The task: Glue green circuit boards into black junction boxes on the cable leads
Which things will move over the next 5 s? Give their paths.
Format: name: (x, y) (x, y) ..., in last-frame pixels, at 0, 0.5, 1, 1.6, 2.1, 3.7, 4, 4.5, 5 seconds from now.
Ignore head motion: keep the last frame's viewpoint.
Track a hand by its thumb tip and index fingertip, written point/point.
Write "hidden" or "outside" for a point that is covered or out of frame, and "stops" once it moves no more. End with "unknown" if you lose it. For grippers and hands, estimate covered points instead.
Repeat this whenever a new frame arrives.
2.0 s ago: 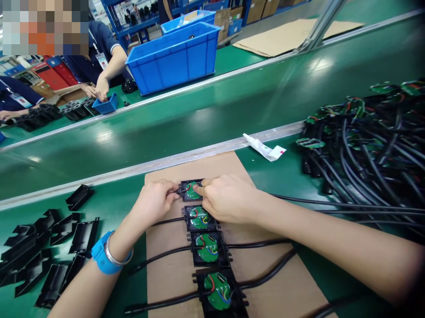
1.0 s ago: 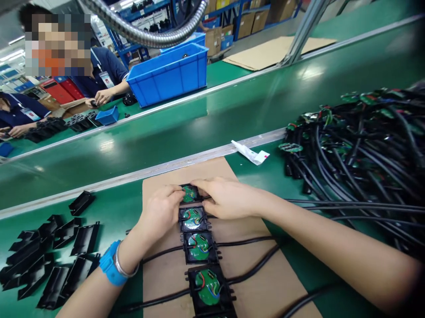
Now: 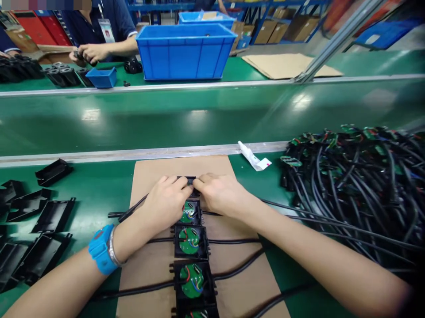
row of assembled junction boxes with cables: (190, 241) (190, 241) (190, 241) (190, 241) (187, 234) (146, 123) stops
set of three black plastic boxes: (50, 201) (50, 201) (50, 201) (50, 201) (50, 201) (50, 201) (42, 203) (57, 205) (148, 210)
pair of black plastic boxes: (28, 261) (28, 261) (28, 261) (28, 261) (28, 261) (28, 261) (32, 262) (34, 277) (170, 306)
left hand: (180, 197)/(190, 194) (180, 197)/(194, 189) (165, 190)/(166, 194) (164, 194)/(166, 194) outside/(145, 307) (28, 176)/(30, 166) (25, 265)/(20, 254) (20, 285)/(40, 267) (161, 317)/(170, 301)
right hand: (204, 191)/(199, 192) (205, 186)/(197, 189) (166, 205)/(173, 196) (168, 206)/(174, 196) (261, 302)/(243, 274) unknown

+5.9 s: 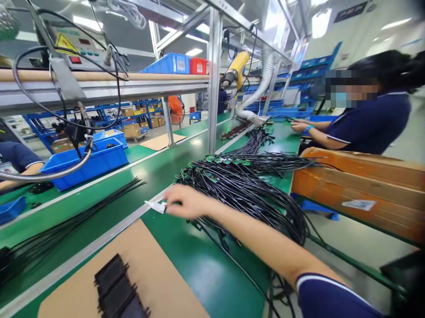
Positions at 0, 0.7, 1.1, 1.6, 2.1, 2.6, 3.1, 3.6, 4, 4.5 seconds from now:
round green circuit board with cables: hidden (210, 212) (174, 227) (122, 252) (49, 264) (70, 299) (115, 306) (104, 266) stops
round green circuit board with cables: hidden (202, 225) (161, 256) (108, 294) (29, 282) outside outside outside outside (115, 292)
round green circuit board with cables: hidden (197, 238) (148, 298) outside outside outside outside outside stops
round green circuit board with cables: hidden (194, 251) outside outside outside hidden outside outside stops
round green circuit board with cables: hidden (195, 265) outside hidden hidden hidden outside hidden hidden hidden
right hand: (169, 210)/(169, 206) (220, 199)/(216, 186) (194, 259)/(186, 204) (164, 256)/(156, 238) (99, 245)/(112, 260) (130, 253)/(132, 244) (173, 249)/(162, 231) (121, 258)/(121, 255) (127, 259)/(127, 260) (125, 290)/(121, 282)

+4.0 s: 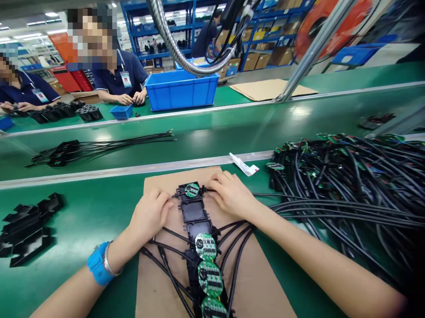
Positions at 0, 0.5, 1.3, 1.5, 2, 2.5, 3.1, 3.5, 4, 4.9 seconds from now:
round green circuit board with cables: (206, 246) (201, 214) (195, 211) stops
round green circuit board with cables: (211, 277) (211, 277) (216, 287) (211, 245) (198, 236) (198, 232) stops
round green circuit board with cables: (214, 309) (214, 309) (214, 309) (214, 309) (214, 309) outside (204, 273) (202, 269) stops
round green circuit board with cables: hidden hidden hidden hidden hidden outside outside outside outside (206, 312)
left hand: (170, 206)/(171, 207) (171, 218)/(173, 219) (187, 256)/(190, 260) (180, 242)/(183, 243) (173, 237)/(170, 244) (188, 306)/(189, 297) (173, 271)/(171, 279) (179, 312)/(180, 303) (171, 315)/outside (167, 309)/(162, 311)
right hand: (211, 195)/(210, 197) (212, 221)/(208, 211) (223, 299)/(229, 283) (225, 248)/(223, 239) (212, 234)/(210, 226) outside/(222, 316) (227, 258)/(231, 262) (234, 283)/(229, 282) (267, 300)/outside (256, 270)/(258, 277)

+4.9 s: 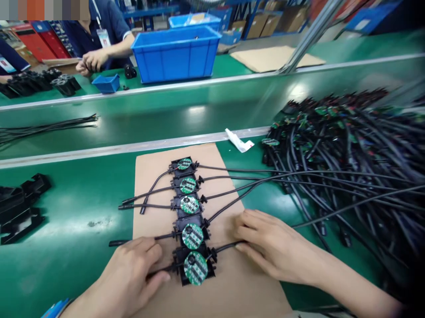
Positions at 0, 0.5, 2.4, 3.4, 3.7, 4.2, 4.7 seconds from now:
white glue tube: (239, 141) (228, 135) (184, 158) (196, 142) (185, 148) (180, 150) (186, 151)
left hand: (161, 267)/(157, 269) (191, 189)/(187, 191) (198, 163)/(193, 165) (174, 182)/(183, 178) (182, 192)/(188, 176) stops
right hand: (242, 232)/(244, 238) (226, 139)/(230, 139) (194, 169)/(195, 167) (194, 143)/(202, 149) (179, 150)/(188, 153) (175, 152)/(181, 155) (183, 152)/(189, 155)

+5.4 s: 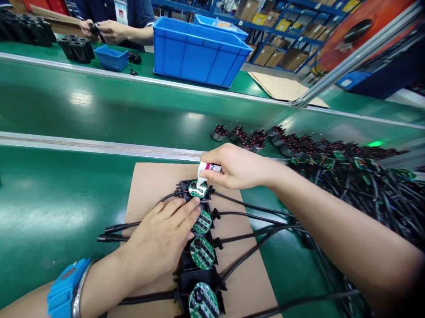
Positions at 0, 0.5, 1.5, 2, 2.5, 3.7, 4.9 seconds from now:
white glue tube: (207, 170) (209, 206) (218, 206) (231, 211) (210, 244) (241, 277) (222, 315)
left hand: (193, 231)/(202, 209) (201, 288)/(207, 250) (185, 284)/(206, 250) (200, 308)/(210, 271) outside/(209, 291) outside outside
right hand: (202, 174)/(209, 178) (206, 211)/(218, 216) (214, 210)/(228, 216) (225, 217)/(239, 224) (206, 248)/(220, 254) (243, 287)/(243, 286) outside

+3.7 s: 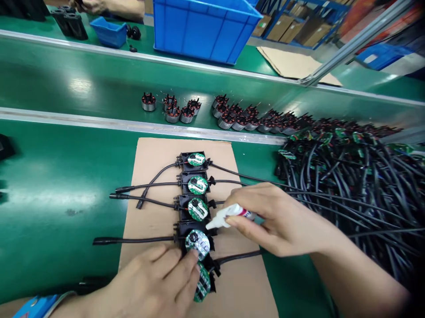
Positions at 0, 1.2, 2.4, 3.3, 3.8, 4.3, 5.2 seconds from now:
round green circuit board with cables: (201, 282) (201, 282) (201, 282) (201, 282) (201, 282) (201, 282) (203, 301)
white glue tube: (228, 215) (211, 244) (200, 301) (205, 281) (258, 229) (250, 142) (266, 155)
left hand: (189, 284)/(199, 266) (184, 305)/(199, 277) outside outside outside outside (165, 314)/outside
right hand: (228, 219)/(230, 222) (216, 248)/(222, 250) (209, 300)/(214, 302) (213, 283)/(219, 286) (262, 223)/(252, 217) (251, 133)/(242, 142) outside

